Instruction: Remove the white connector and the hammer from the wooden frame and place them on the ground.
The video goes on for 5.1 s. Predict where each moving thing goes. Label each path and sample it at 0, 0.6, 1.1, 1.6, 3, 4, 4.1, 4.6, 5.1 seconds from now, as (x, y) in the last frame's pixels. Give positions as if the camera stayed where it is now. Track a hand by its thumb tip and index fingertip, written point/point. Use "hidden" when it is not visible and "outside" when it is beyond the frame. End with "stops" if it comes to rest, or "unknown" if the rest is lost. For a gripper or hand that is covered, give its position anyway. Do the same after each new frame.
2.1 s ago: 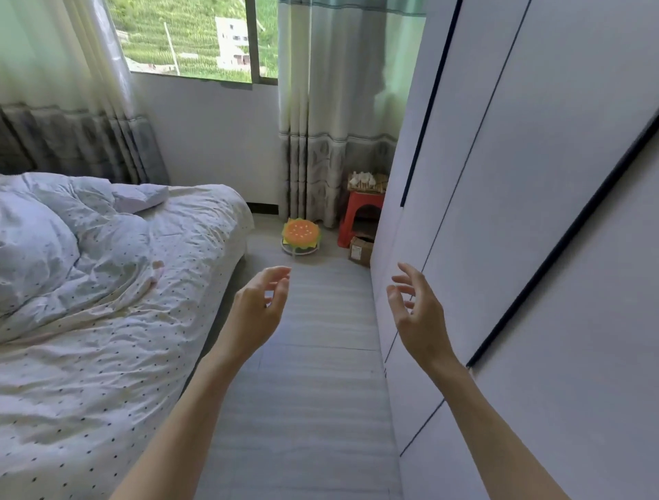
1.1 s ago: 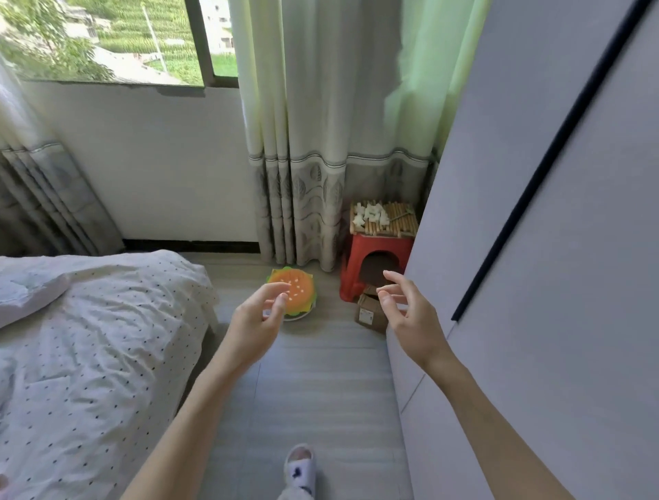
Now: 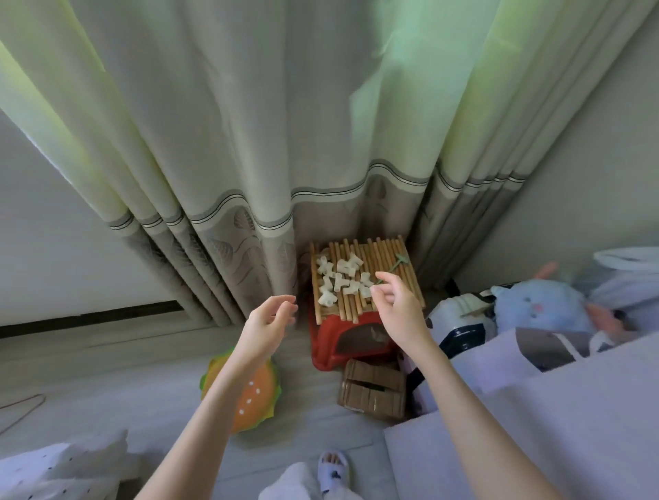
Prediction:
slatted wooden frame: (364, 280) (364, 280) (361, 278) (359, 281) (286, 407) outside outside outside outside
bundle of wooden sticks: (369, 276) (369, 276) (367, 275) (365, 279) (295, 415) outside outside outside outside
small teal hammer: (398, 263) (398, 263) (390, 267) (386, 271) (329, 436) outside outside outside outside
larger bunch of white connectors: (337, 269) (337, 269) (336, 274) (333, 275) (270, 353) outside outside outside outside
smaller bunch of white connectors: (346, 289) (346, 289) (351, 302) (347, 303) (247, 407) outside outside outside outside
left hand: (285, 302)/(296, 296) (311, 262)/(317, 266) (310, 269)/(317, 274) (306, 264)/(318, 271) (254, 312)/(252, 334) outside outside outside outside
right hand: (372, 283)/(373, 269) (393, 251)/(387, 254) (415, 259)/(409, 275) (416, 264)/(401, 276) (392, 474)/(362, 462) outside outside outside outside

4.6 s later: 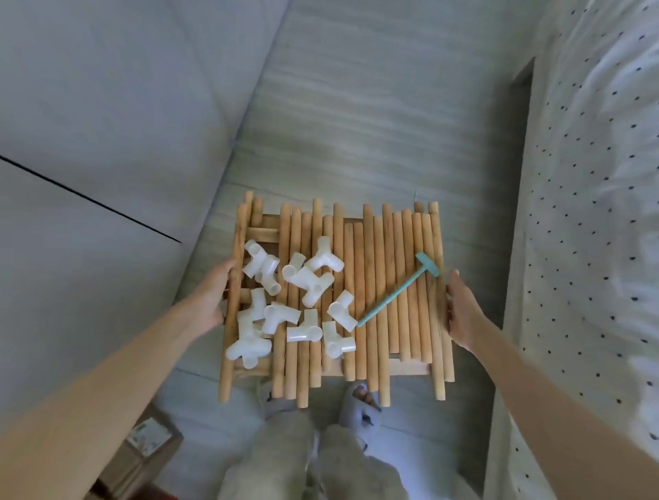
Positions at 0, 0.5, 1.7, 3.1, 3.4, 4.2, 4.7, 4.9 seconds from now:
slatted wooden frame: (337, 299) (347, 305) (353, 297) stops
small teal hammer: (398, 290) (381, 304) (393, 301) stops
larger bunch of white connectors: (288, 276) (320, 289) (329, 286) (328, 277) (292, 274) (237, 271) (237, 262) (237, 243)
smaller bunch of white connectors: (309, 333) (328, 321) (333, 313) stops
left hand: (242, 255)/(255, 273) (300, 274)/(303, 287) (316, 302)/(312, 276) (326, 300)/(325, 275) (295, 290)/(283, 269) (239, 299)/(215, 290) (228, 278)/(233, 276) (224, 266)/(226, 263)
right hand: (449, 271)/(430, 287) (412, 295)/(396, 304) (356, 308)/(369, 287) (328, 271)/(335, 268) (291, 265)/(297, 263) (257, 300)/(264, 282) (251, 281)/(253, 270) (259, 268)/(258, 258)

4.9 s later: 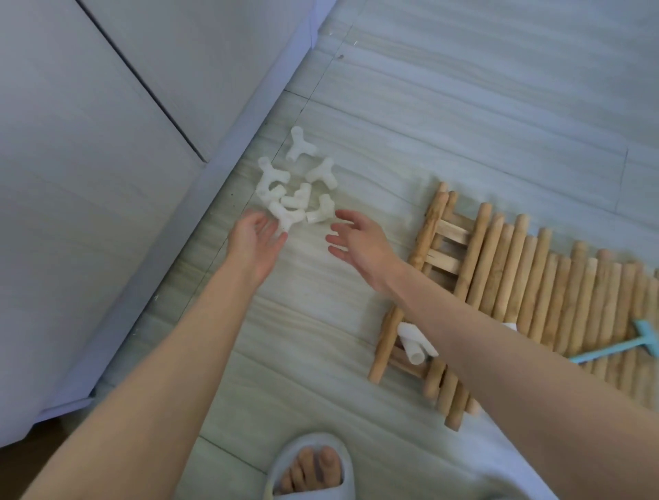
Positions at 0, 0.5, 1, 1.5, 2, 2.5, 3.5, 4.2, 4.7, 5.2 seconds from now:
small teal hammer: (610, 349) (610, 349) (610, 349) (610, 349) (610, 349) (610, 349) (597, 348) (376, 298) (286, 233) (288, 208)
larger bunch of white connectors: (295, 188) (295, 188) (295, 188) (295, 188) (295, 188) (290, 156) (291, 149) stops
smaller bunch of white connectors: (417, 342) (485, 353) (461, 336) (415, 292) (303, 257) (298, 185) (321, 188) stops
left hand: (268, 216)/(274, 212) (449, 375)/(459, 306) (430, 347)/(440, 334) (388, 298)/(386, 288) (285, 257)/(295, 254) (257, 177)/(280, 173) (444, 345)/(443, 299) (372, 278)/(382, 287) (270, 218)/(261, 222) (279, 200)/(281, 198)
right hand: (339, 229)/(335, 214) (489, 365)/(492, 307) (478, 358)/(475, 329) (443, 294)/(443, 270) (309, 241)/(314, 242) (322, 187)/(311, 183) (585, 347)/(584, 362) (419, 323)/(423, 309) (437, 307)/(445, 271) (440, 310)/(442, 277)

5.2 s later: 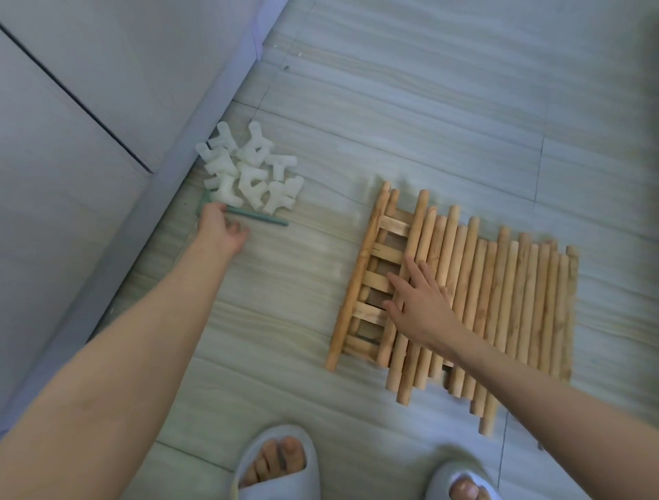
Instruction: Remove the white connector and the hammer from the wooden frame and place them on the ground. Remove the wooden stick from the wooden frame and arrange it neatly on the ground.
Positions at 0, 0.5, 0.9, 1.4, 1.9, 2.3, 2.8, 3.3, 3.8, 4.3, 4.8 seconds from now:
bundle of wooden sticks: (472, 304) (472, 304) (468, 310) (460, 306) (437, 303) (438, 301) (435, 289) (353, 263) (181, 280) (190, 296) (184, 313)
left hand: (230, 206)/(233, 204) (435, 303)/(437, 261) (429, 313)/(425, 278) (428, 320)/(435, 282) (427, 265)/(391, 248) (439, 258)/(419, 261) (453, 256)/(441, 256) (362, 258)/(355, 237) (161, 315)/(169, 264) (192, 322)/(173, 276) (159, 304)/(142, 255)
right hand: (385, 297)/(387, 268) (528, 324)/(555, 297) (515, 328)/(546, 315) (523, 314)/(546, 305) (489, 288)/(510, 299) (476, 293)/(495, 281) (449, 280)/(443, 274) (359, 285)/(352, 257) (183, 327)/(195, 264) (195, 330)/(199, 263) (186, 340)/(188, 274)

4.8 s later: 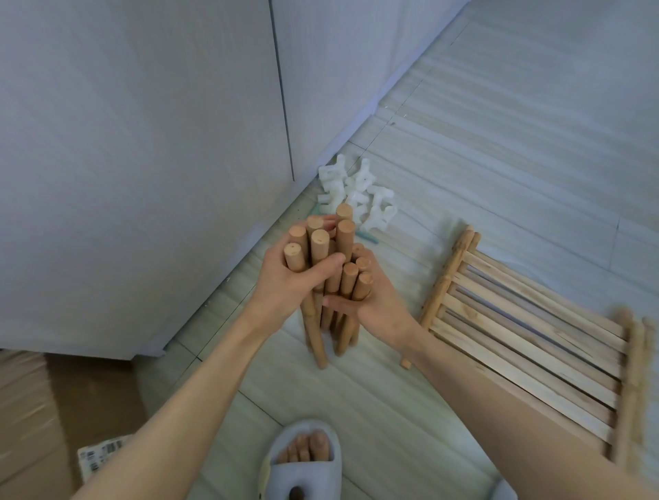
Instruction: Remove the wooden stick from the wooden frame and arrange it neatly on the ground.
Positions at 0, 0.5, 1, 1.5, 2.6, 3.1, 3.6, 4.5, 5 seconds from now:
bundle of wooden sticks: (327, 278) (326, 273) (321, 267) (314, 284) (307, 294) (305, 301) (315, 255) (426, 237) (425, 264)
left hand: (341, 257)/(337, 223) (337, 243)/(328, 226) (351, 211)/(349, 194) (369, 224)/(366, 215) (353, 249)/(345, 234) (344, 263)/(342, 241) (357, 199)/(350, 177) (459, 223)/(450, 188) (449, 270)/(446, 234)
right hand: (321, 301)/(335, 251) (316, 292)/(332, 247) (318, 247)/(327, 228) (350, 244)/(350, 241) (367, 241)/(342, 241) (353, 247)/(346, 247) (372, 260)/(365, 263) (390, 273)/(401, 251) (381, 292)/(389, 258)

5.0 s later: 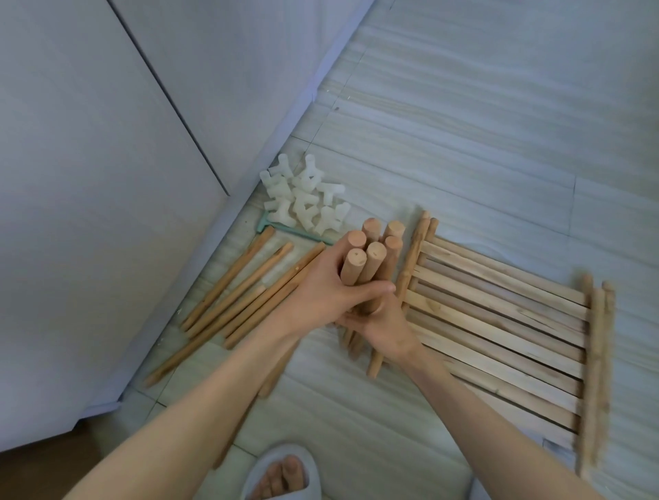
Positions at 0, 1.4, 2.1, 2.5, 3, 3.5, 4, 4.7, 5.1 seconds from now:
bundle of wooden sticks: (369, 278) (284, 319) (261, 315) (263, 313) (262, 313) (253, 313) (258, 313) (266, 316) (265, 318)
left hand: (389, 287)/(384, 244) (268, 292)/(257, 267) (245, 301)/(228, 280) (272, 261)/(266, 236) (254, 287)/(246, 261) (276, 314)/(276, 285) (264, 272)/(257, 245) (259, 259)/(258, 237) (261, 252)/(258, 249)
right hand: (329, 312)/(333, 274) (308, 306)/(332, 311) (298, 316)/(316, 321) (298, 316)/(314, 321) (306, 317)/(321, 318) (299, 312)/(309, 319) (308, 310)/(329, 291) stops

